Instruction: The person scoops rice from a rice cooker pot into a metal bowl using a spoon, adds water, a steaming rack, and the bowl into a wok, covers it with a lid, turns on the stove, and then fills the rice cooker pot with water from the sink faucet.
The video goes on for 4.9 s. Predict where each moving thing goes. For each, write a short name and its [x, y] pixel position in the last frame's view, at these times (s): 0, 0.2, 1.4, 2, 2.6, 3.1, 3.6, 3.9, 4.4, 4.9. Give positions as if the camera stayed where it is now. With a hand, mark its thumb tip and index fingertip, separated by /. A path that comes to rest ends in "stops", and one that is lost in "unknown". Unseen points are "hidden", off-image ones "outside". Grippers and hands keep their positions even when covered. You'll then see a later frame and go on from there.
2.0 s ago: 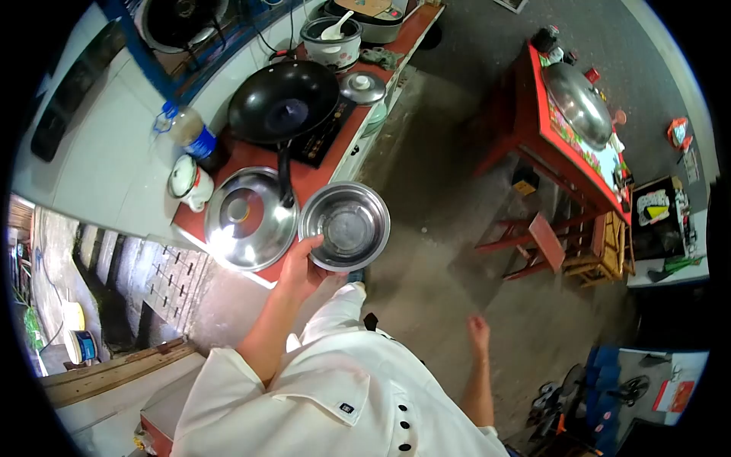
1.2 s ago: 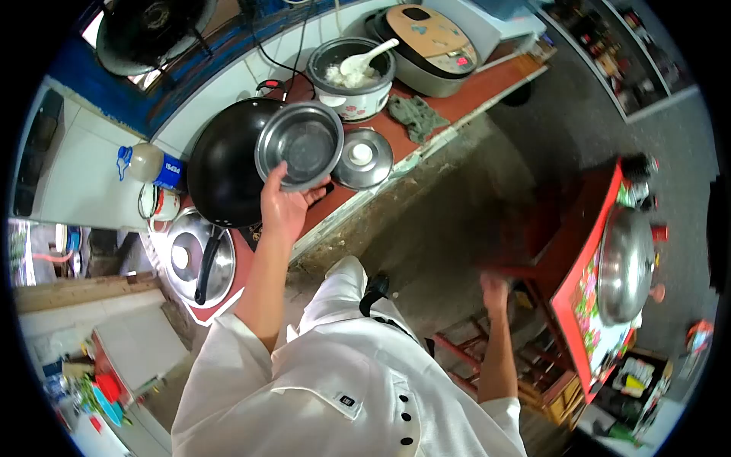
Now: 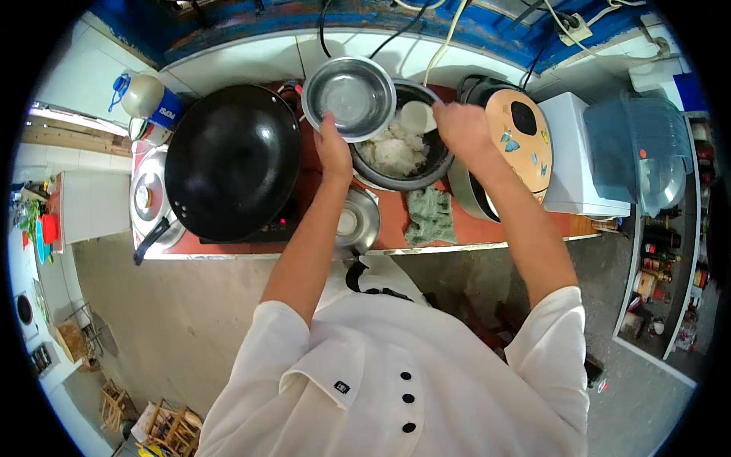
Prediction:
steel bowl: [349, 98] [343, 100] [340, 98] [364, 110] [394, 118] [336, 82] [344, 85] [342, 86] [346, 96] [386, 110]
white rice spoon: [423, 117] [411, 125] [394, 137] [444, 102] [421, 104] [423, 124] [386, 138] [384, 140] [433, 104] [398, 97]
cooked white rice: [394, 152] [394, 152] [385, 146] [433, 109] [396, 116] [336, 82] [343, 84] [343, 86] [348, 96] [388, 110]
left hand: [326, 111]/[329, 100] [324, 116]/[325, 105] [318, 112]/[319, 101] [346, 106]/[338, 104] [365, 117]/[370, 114] [306, 95]/[313, 84] [315, 94]/[317, 85] [310, 96]/[313, 87] [316, 97]/[328, 93] [355, 103]/[360, 102]
right hand: [443, 120]/[443, 119] [432, 125]/[434, 127] [411, 142]/[400, 137] [469, 104]/[459, 102] [455, 139]/[443, 107] [443, 142]/[442, 141] [399, 139]/[396, 136] [400, 141]/[395, 139] [455, 109]/[448, 106] [448, 135]/[429, 101]

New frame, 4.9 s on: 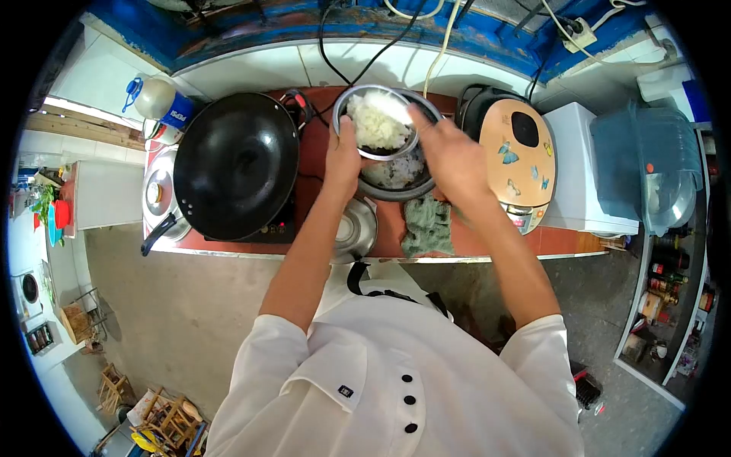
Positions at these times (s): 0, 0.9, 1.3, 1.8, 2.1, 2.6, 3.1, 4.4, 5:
steel bowl: [377, 122] [337, 109] [339, 108] [330, 108] [370, 128] [368, 128] [341, 109] stops
white rice spoon: [394, 109] [387, 158] [379, 157] [422, 139] [414, 105] [415, 99] [410, 153] [383, 138] [388, 158]
cooked white rice: [378, 122] [337, 110] [339, 109] [331, 111] [370, 129] [370, 129] [342, 109] stops
left hand: [345, 116]/[354, 113] [307, 123]/[302, 111] [309, 122]/[305, 109] [297, 120]/[301, 107] [333, 128]/[341, 120] [332, 123]/[342, 116] [310, 120]/[313, 106] stops
right hand: [436, 148]/[417, 113] [412, 165]/[414, 164] [394, 156]/[393, 153] [440, 140]/[434, 141] [447, 126]/[436, 99] [451, 133]/[441, 104] [431, 155]/[431, 155] [398, 139]/[396, 137] [404, 159]/[401, 156]

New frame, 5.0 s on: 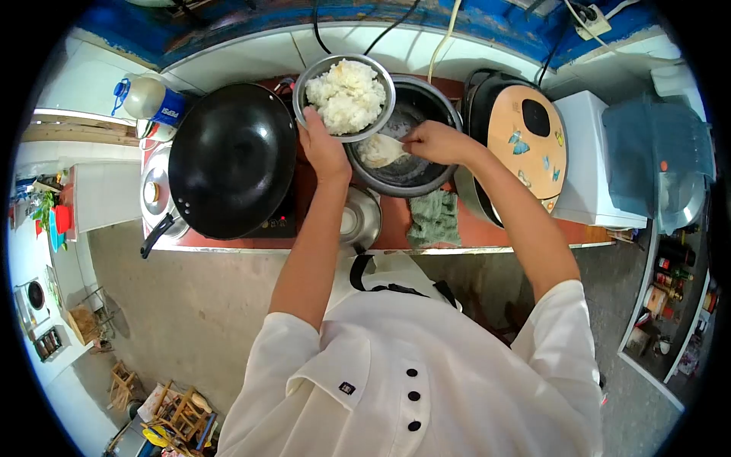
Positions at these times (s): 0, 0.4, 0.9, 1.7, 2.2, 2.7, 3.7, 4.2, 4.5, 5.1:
steel bowl: [344, 97] [345, 113] [389, 126] [345, 102] [343, 101] [344, 99] [359, 112] [356, 107] stops
white rice spoon: [392, 149] [438, 115] [387, 110] [397, 115] [400, 131] [382, 142] [414, 128] [415, 152] [399, 157] [420, 149]
cooked white rice: [345, 97] [348, 113] [389, 131] [344, 102] [343, 99] [344, 98] [359, 111] [356, 106] stops
left hand: [306, 110]/[308, 96] [303, 117]/[313, 108] [352, 117]/[360, 109] [307, 116]/[311, 101] [310, 117]/[311, 102] [313, 114]/[314, 99] [332, 125]/[328, 108] [331, 120]/[327, 104] [336, 120]/[327, 105] [327, 120]/[325, 106]
right hand: [408, 149]/[406, 146] [461, 122]/[450, 119] [444, 155]/[416, 115] [410, 121]/[412, 119] [424, 140]/[412, 123] [408, 147]/[401, 139] [441, 117]/[443, 115] [434, 136]/[440, 136] [428, 143]/[432, 143] [434, 133]/[437, 135]

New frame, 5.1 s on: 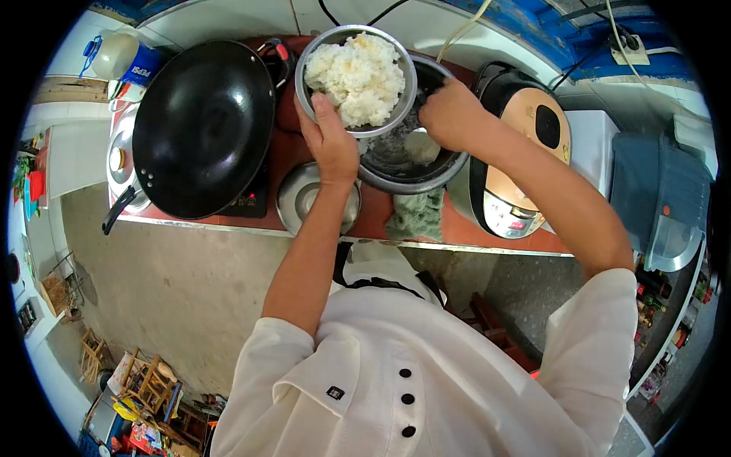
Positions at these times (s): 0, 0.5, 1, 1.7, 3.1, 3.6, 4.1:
steel bowl: [356, 81] [351, 80] [354, 80] [373, 80] [279, 171] [269, 196] [279, 252]
white rice spoon: [421, 142] [405, 115] [375, 136] [427, 73] [356, 122] stops
cooked white rice: [356, 79] [350, 77] [353, 78] [372, 79] [279, 171] [268, 196] [279, 252]
left hand: [315, 94]/[315, 75] [307, 96]/[308, 78] [309, 96]/[309, 76] [327, 86]/[343, 74] [242, 181]/[258, 155] [232, 208]/[249, 179] [234, 262]/[252, 237]
right hand: [438, 124]/[440, 126] [435, 108]/[437, 109] [404, 128]/[396, 122] [479, 123]/[475, 84] [430, 179]/[450, 159] [424, 168]/[436, 147] [413, 95]/[415, 86]

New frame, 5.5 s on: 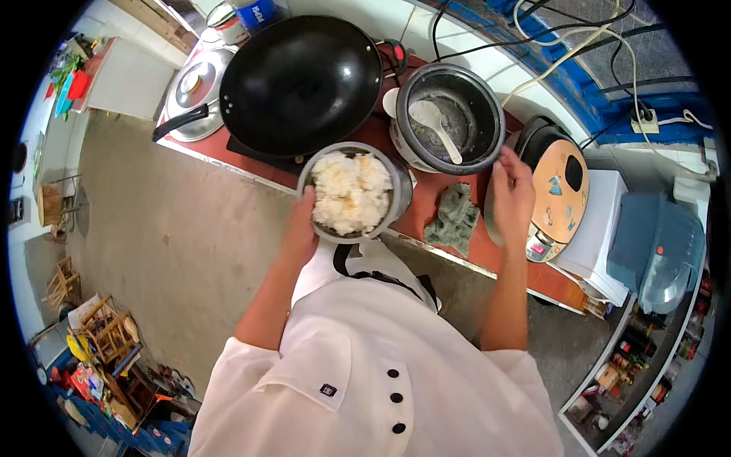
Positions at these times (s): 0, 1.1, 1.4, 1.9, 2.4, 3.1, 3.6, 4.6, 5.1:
steel bowl: [349, 192] [269, 258] [266, 250] [271, 259] [267, 261] [261, 265] [304, 239] [368, 194] [367, 194]
white rice spoon: [434, 125] [504, 159] [447, 237] [443, 229] [442, 221] [442, 221] hidden hidden hidden
dark rice cooker inner pot: [450, 119] [513, 154] [454, 249] [449, 237] [449, 223] stops
small steel lid with white knob: [403, 191] [403, 191] [403, 191] [403, 191] [403, 191] [359, 210] [455, 241] [451, 226] [453, 226]
cooked white rice: [351, 192] [269, 258] [266, 250] [272, 259] [268, 261] [261, 265] [304, 239] [369, 193] [369, 193]
left hand: [310, 188]/[329, 182] [233, 271]/[250, 256] [229, 251]/[249, 242] [236, 258]/[254, 249] unknown
right hand: [498, 165]/[505, 152] [545, 196]/[552, 172] [477, 283]/[495, 265] [462, 269]/[478, 258] [443, 270]/[459, 257] [365, 215]/[363, 200] [460, 258]/[470, 237] [451, 243]/[460, 218] [476, 272]/[490, 258]

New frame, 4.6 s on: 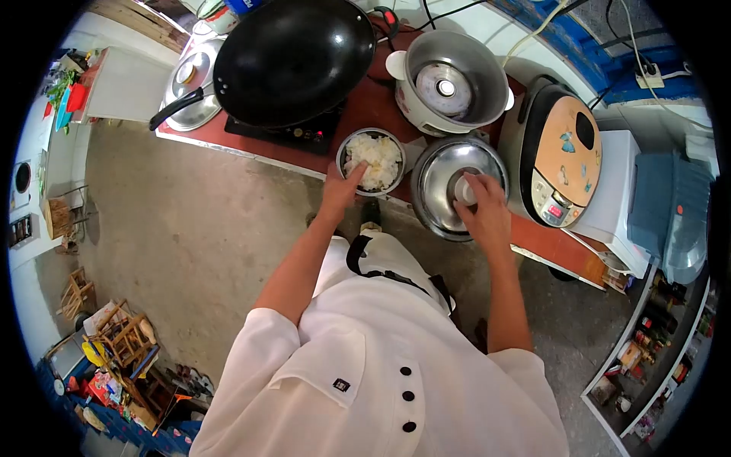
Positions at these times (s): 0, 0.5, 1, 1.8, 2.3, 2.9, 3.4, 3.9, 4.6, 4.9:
red plastic water ladle: [77, 97] [77, 97] [77, 97] [77, 97] [77, 97] [77, 97] [77, 97] [76, 95] [46, 125] [42, 137]
left hand: [358, 160]/[351, 159] [360, 167]/[343, 156] [311, 194]/[313, 187] [180, 256]/[185, 258] [169, 280]/[173, 279] [149, 269]/[154, 275] [71, 215]/[74, 215] [61, 196]/[64, 195] unknown
right hand: [462, 204]/[469, 177] [491, 236]/[505, 219] [446, 258]/[440, 259] [223, 226]/[231, 214] [132, 211]/[134, 206] [92, 185]/[96, 184] [72, 131]/[78, 131] [75, 99]/[81, 96] [45, 118]/[47, 117] [42, 127]/[44, 126]

